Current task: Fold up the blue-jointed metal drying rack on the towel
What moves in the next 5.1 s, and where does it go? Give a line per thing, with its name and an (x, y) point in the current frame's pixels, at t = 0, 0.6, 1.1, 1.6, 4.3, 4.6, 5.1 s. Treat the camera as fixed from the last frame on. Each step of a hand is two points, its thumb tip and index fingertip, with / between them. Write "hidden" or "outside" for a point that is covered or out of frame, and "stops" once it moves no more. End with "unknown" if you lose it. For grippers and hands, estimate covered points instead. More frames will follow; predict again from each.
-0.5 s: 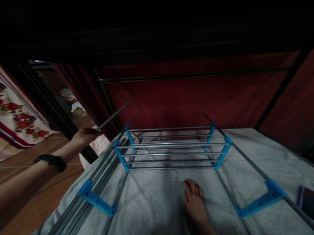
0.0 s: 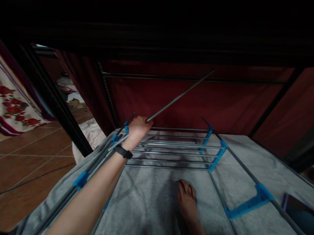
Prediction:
gray metal rod: (149, 120) (168, 176) (161, 189) (163, 191) (169, 203) (170, 205) (170, 210)
left hand: (151, 122)/(149, 125) (148, 181)/(150, 185) (144, 193)/(150, 190) (144, 193)/(147, 190) (143, 207)/(147, 206) (144, 208)/(148, 208) (143, 213)/(147, 213)
right hand: (182, 194)/(177, 184) (182, 192)/(178, 184) (189, 190)/(187, 187) (206, 184)/(205, 185) (212, 200)/(213, 198) (215, 205)/(215, 200) (220, 210)/(219, 207)

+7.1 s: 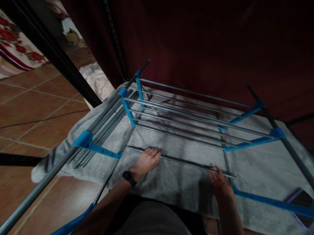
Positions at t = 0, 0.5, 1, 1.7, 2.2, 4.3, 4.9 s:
left hand: (158, 157)/(159, 157) (158, 157)/(159, 157) (158, 157)/(159, 157) (155, 155)/(157, 153) (154, 156)/(156, 154) (146, 150)/(146, 149) (145, 151)/(147, 150)

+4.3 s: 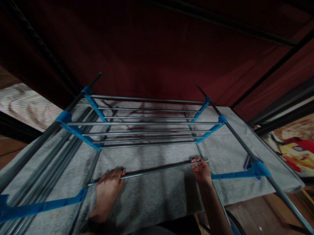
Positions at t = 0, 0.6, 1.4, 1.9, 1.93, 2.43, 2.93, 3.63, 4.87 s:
left hand: (121, 173)/(122, 172) (120, 175)/(123, 172) (119, 178)/(124, 173) (118, 181)/(122, 177) (118, 182)/(122, 177) (121, 183)/(122, 182) (123, 181)/(124, 178) (122, 182)/(122, 179) (120, 185)/(122, 180)

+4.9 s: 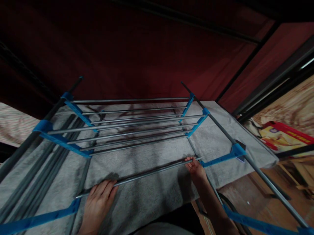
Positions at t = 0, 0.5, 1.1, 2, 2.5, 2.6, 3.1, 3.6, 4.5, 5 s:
gray metal rod: (152, 173) (150, 175) (149, 176) (149, 178) (149, 179) stops
left hand: (115, 189)/(117, 184) (111, 192)/(115, 189) (111, 192)/(116, 188) (112, 193)/(116, 188) (113, 194)/(115, 189) (113, 195)/(116, 189) (114, 195)/(115, 190) (114, 194)/(116, 191) stops
right hand: (193, 157)/(192, 159) (191, 160)/(191, 161) (192, 164)/(191, 165) (193, 166)/(192, 165) (194, 167)/(193, 166) (194, 167)/(193, 166) (194, 168)/(193, 167) (195, 168)/(194, 167) (193, 166)/(193, 167) (190, 168)/(190, 169)

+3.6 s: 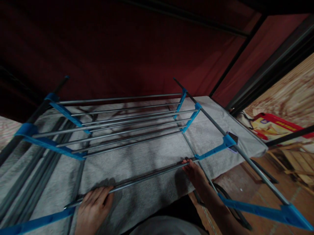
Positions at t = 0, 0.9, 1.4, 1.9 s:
right hand: (190, 162)/(189, 161) (188, 160)/(189, 161) (186, 162)/(186, 163) (192, 163)/(193, 167)

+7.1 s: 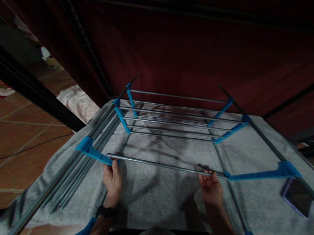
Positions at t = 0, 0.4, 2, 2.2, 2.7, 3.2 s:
gray metal rod: (165, 166) (165, 179) (161, 183) (163, 179) (169, 180) (171, 177)
left hand: (116, 161)/(115, 161) (116, 162)/(116, 160) (103, 186)/(113, 182) (102, 179)/(111, 178) (123, 173)/(123, 174) (132, 170)/(129, 176)

